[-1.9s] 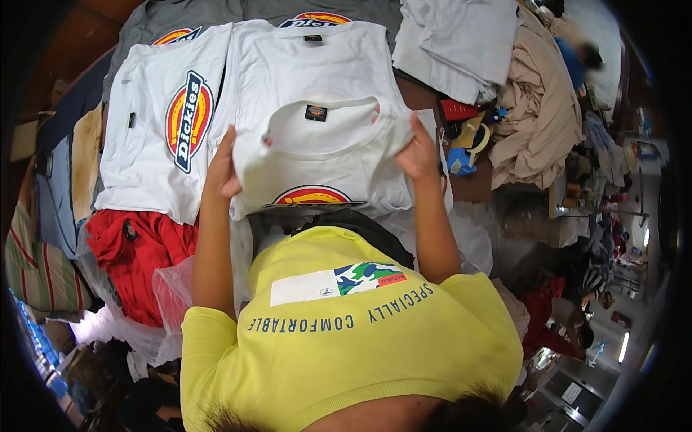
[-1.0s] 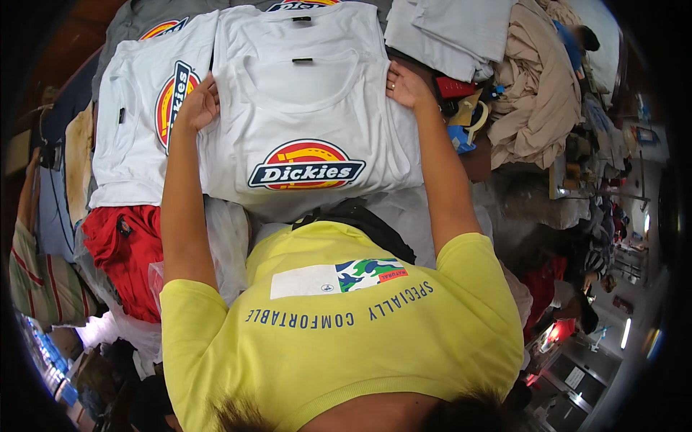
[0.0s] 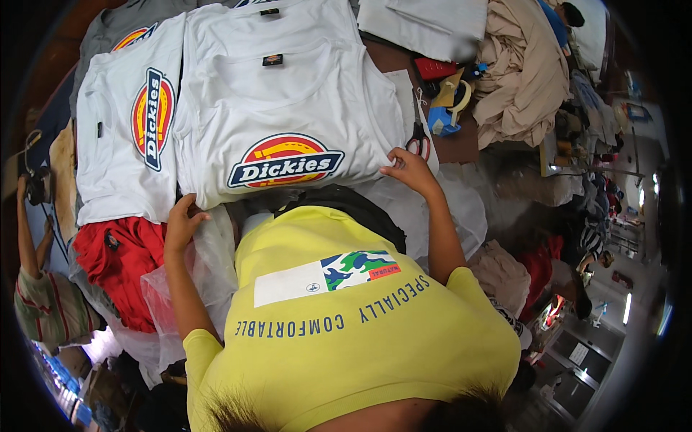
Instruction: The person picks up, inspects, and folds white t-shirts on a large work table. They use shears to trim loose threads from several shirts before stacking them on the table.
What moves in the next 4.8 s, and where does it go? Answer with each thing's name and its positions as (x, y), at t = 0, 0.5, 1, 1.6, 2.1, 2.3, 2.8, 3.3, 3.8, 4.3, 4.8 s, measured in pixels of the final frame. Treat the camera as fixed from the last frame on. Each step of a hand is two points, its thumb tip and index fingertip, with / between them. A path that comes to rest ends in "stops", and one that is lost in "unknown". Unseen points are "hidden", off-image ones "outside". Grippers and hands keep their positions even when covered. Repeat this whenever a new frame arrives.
white Dickies logo tank top: (283, 130) (291, 140) (289, 135) (288, 135) (287, 133) (286, 133) (287, 141) (286, 173) (293, 126) (291, 126) (284, 121)
left hand: (205, 214)/(198, 199) (192, 213)/(184, 221) (240, 175)/(232, 155) (225, 97)/(213, 78) (219, 86)/(213, 75) (215, 79)/(209, 69) (188, 97)/(179, 89) (160, 129)/(161, 115) (215, 63)/(211, 57) (219, 70)/(214, 59) (367, 163)/(372, 127)
right hand: (382, 170)/(393, 162) (408, 171)/(412, 172) (352, 156)/(347, 139) (337, 84)/(332, 65) (350, 76)/(349, 63) (351, 74)/(348, 62) (384, 91)/(383, 74) (437, 110)/(423, 90) (335, 52)/(341, 43) (327, 43)/(337, 40) (330, 34)/(337, 31)

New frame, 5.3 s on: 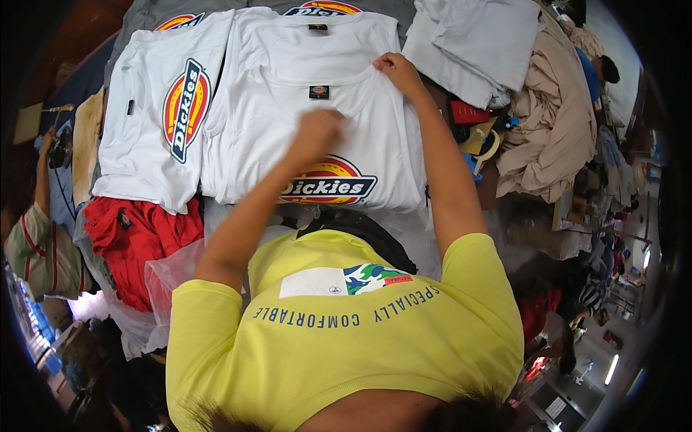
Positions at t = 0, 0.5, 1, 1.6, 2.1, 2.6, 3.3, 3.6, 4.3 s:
left hand: (336, 133)/(341, 122) (266, 62)/(257, 60) (223, 194)/(214, 191) (227, 202)/(213, 196) (218, 198)/(215, 197) (198, 195)/(199, 195) (282, 171)/(280, 150) (268, 123)/(253, 97) (257, 69)/(246, 65)
right hand: (373, 65)/(379, 62) (375, 69)/(379, 65) (419, 196)/(421, 190) (413, 203)/(418, 195) (415, 199)/(419, 199) (416, 199)/(422, 199) (347, 174)/(350, 150) (356, 142)/(367, 115) (376, 78)/(383, 73)

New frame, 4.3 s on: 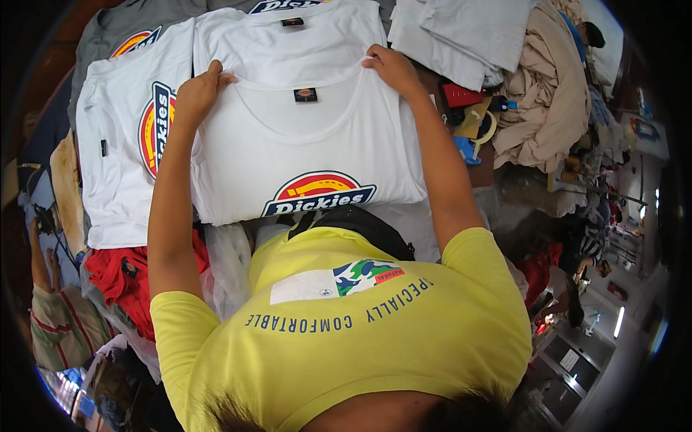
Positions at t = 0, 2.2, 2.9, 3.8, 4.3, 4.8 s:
white Dickies logo tank top: (311, 153) (319, 155) (317, 152) (317, 158) (344, 217) (315, 145)
left hand: (232, 76)/(219, 74) (321, 98)/(307, 84) (355, 80)/(350, 65) (210, 95)/(199, 97) (179, 172)/(175, 166) (235, 64)/(228, 62)
right hand: (363, 66)/(369, 60) (397, 209)/(403, 200) (410, 201)/(411, 201) (391, 78)/(395, 75) (481, 148)/(470, 137) (368, 68)/(374, 61)

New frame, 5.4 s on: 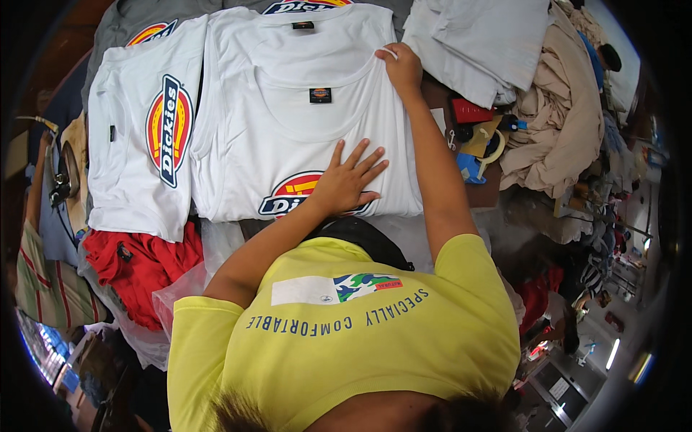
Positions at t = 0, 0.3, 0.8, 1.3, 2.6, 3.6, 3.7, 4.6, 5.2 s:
left hand: (379, 196)/(386, 162) (379, 194)/(385, 159) (251, 70)/(243, 62) (246, 57)/(240, 57) (252, 67)/(244, 61) (210, 207)/(205, 209) (207, 205)/(204, 208) (205, 205)/(196, 195) (205, 205)/(193, 196)
right hand: (378, 52)/(385, 51) (373, 49)/(381, 50) (372, 56)/(380, 52) (374, 60)/(384, 56) (378, 82)/(385, 65) (416, 202)/(423, 195) (417, 198)/(424, 194) (432, 198)/(436, 197) (424, 207)/(428, 203)

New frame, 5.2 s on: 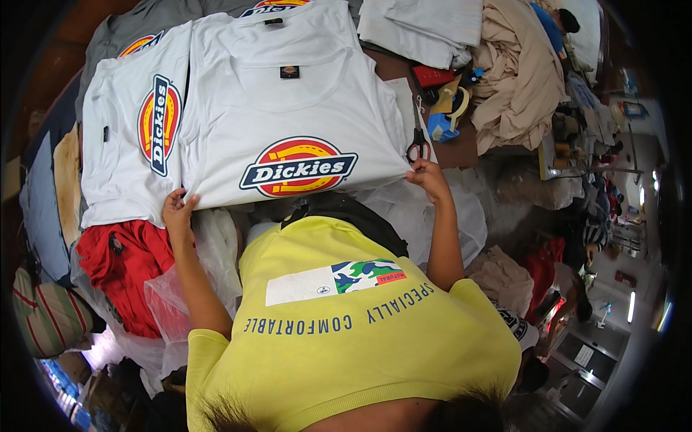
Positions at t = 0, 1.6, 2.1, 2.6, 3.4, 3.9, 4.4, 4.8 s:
white Dickies logo tank top: (294, 135) (298, 134) (288, 125) outside (284, 108) (281, 134) (283, 119) (297, 119)
left hand: (195, 196)/(184, 190) (212, 66)/(202, 68) (74, 82)/(88, 37) (43, 147)/(34, 129) (231, 233)/(230, 228) (207, 276)/(202, 269) (236, 257)/(235, 248) (237, 256)/(235, 247)
right hand: (407, 175)/(410, 170) (364, 49)/(366, 50) (470, 16)/outside (529, 2)/outside (394, 183)/(385, 174) (454, 187)/(454, 178) (409, 198)/(408, 187) (401, 200)/(398, 194)

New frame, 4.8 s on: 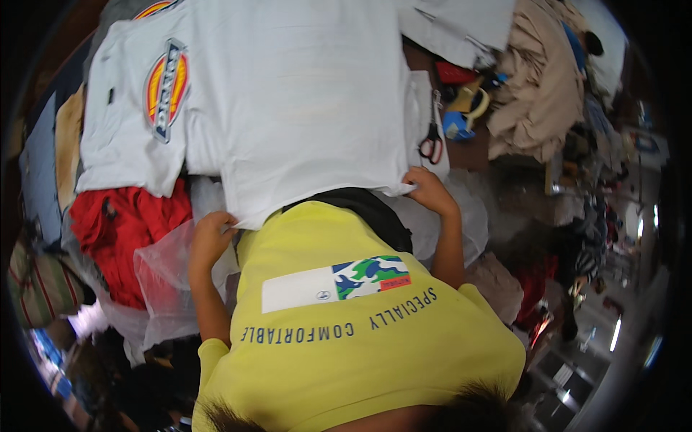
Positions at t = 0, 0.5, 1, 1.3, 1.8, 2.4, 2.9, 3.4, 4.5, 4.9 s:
white Dickies logo tank top: (311, 97) (308, 104) (321, 175) (299, 190) (295, 100) (270, 86) outside outside hidden hidden
white sleeveless shirt: (304, 77) (304, 77) (304, 77) (304, 77) (304, 77) (304, 77) (304, 77) (314, 65) (285, 73) (282, 69)
left hand: (232, 231)/(231, 223) (224, 230)/(222, 220) (148, 383)/(151, 372) (86, 135)/(127, 117) (158, 161)/(161, 139) unknown
right hand: (407, 193)/(405, 187) (405, 193)/(402, 187) (519, 290)/(511, 286) (502, 58)/(466, 34) (423, 145)/(420, 126) outside outside (401, 97)/(408, 88) (410, 56)/(414, 42) (390, 133)/(393, 120)

